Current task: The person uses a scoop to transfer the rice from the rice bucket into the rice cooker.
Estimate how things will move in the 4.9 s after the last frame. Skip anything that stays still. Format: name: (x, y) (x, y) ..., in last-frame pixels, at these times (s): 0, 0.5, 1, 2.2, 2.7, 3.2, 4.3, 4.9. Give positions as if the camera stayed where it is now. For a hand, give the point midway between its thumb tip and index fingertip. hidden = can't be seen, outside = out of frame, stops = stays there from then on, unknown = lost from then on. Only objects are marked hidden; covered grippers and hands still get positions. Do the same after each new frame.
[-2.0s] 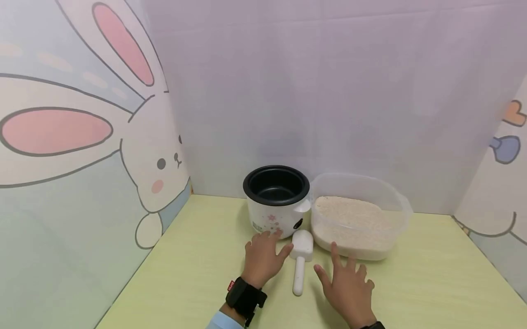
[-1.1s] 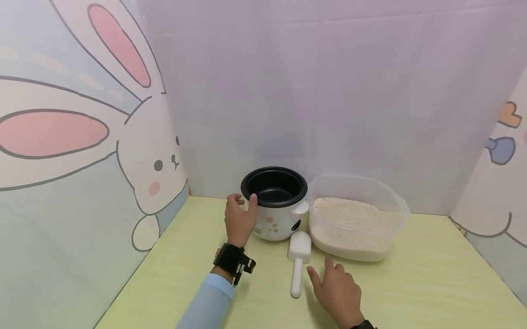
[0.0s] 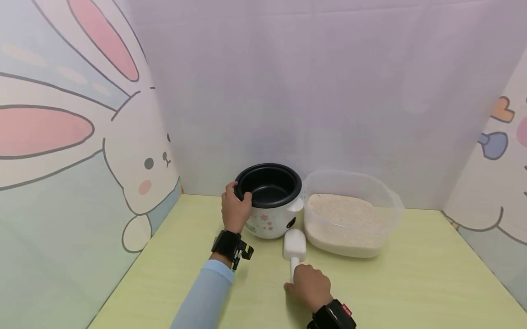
white plastic rice scoop: (295, 249) (298, 252) (298, 251) (322, 204) (345, 191) (355, 189) (364, 201) (355, 205)
right hand: (296, 285) (309, 289) (326, 276) (340, 229) (361, 211) (368, 202) (376, 212) (365, 216)

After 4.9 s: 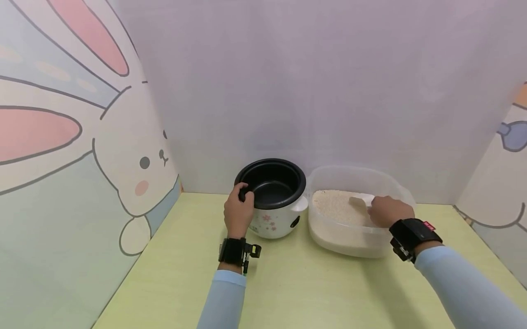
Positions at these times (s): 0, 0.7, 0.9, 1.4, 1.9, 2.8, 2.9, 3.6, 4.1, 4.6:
white plastic rice scoop: (363, 203) (356, 206) (351, 208) (348, 210) (343, 212) (338, 214) (338, 213) (336, 211) (335, 205) (340, 192)
right hand: (374, 214) (365, 217) (360, 217) (358, 218) (354, 219) (349, 219) (349, 219) (350, 214) (353, 208) (356, 200)

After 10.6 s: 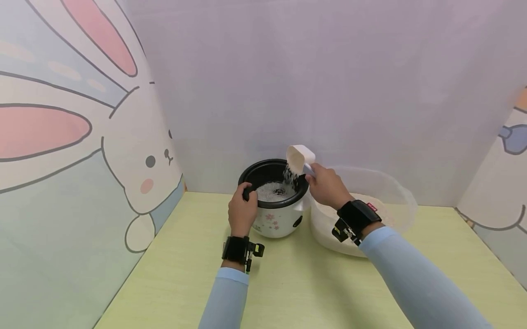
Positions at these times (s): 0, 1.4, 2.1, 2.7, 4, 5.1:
white plastic rice scoop: (301, 160) (298, 158) (295, 162) (306, 155) (360, 180) (368, 199)
right hand: (311, 174) (310, 174) (311, 178) (322, 172) (377, 194) (387, 208)

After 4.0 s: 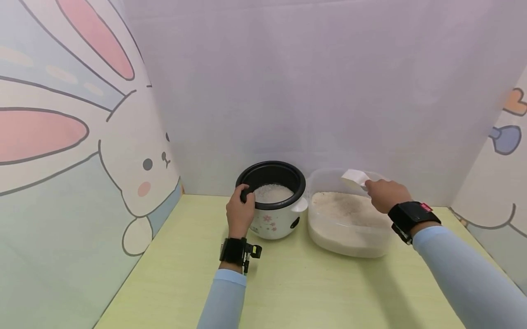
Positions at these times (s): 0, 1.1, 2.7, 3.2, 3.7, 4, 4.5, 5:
white plastic rice scoop: (356, 181) (364, 199) (356, 208) (354, 210) (350, 212) (348, 213) (341, 215) (336, 214)
right hand: (372, 195) (382, 209) (366, 218) (366, 219) (365, 219) (363, 220) (352, 221) (352, 219)

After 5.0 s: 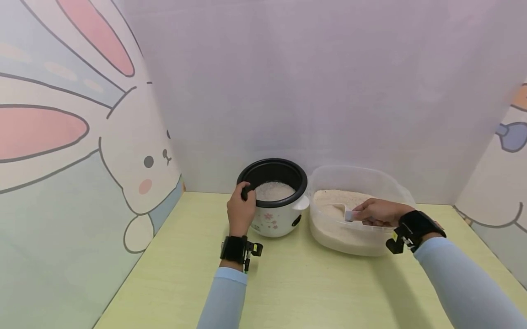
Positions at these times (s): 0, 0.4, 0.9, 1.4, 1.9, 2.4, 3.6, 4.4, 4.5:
white plastic rice scoop: (338, 212) (336, 205) (338, 197) (342, 185) (343, 182) (334, 170) (307, 158) (305, 155) hidden
right hand: (354, 217) (355, 209) (358, 204) (361, 194) (358, 191) (345, 180) (315, 169) (311, 167) unknown

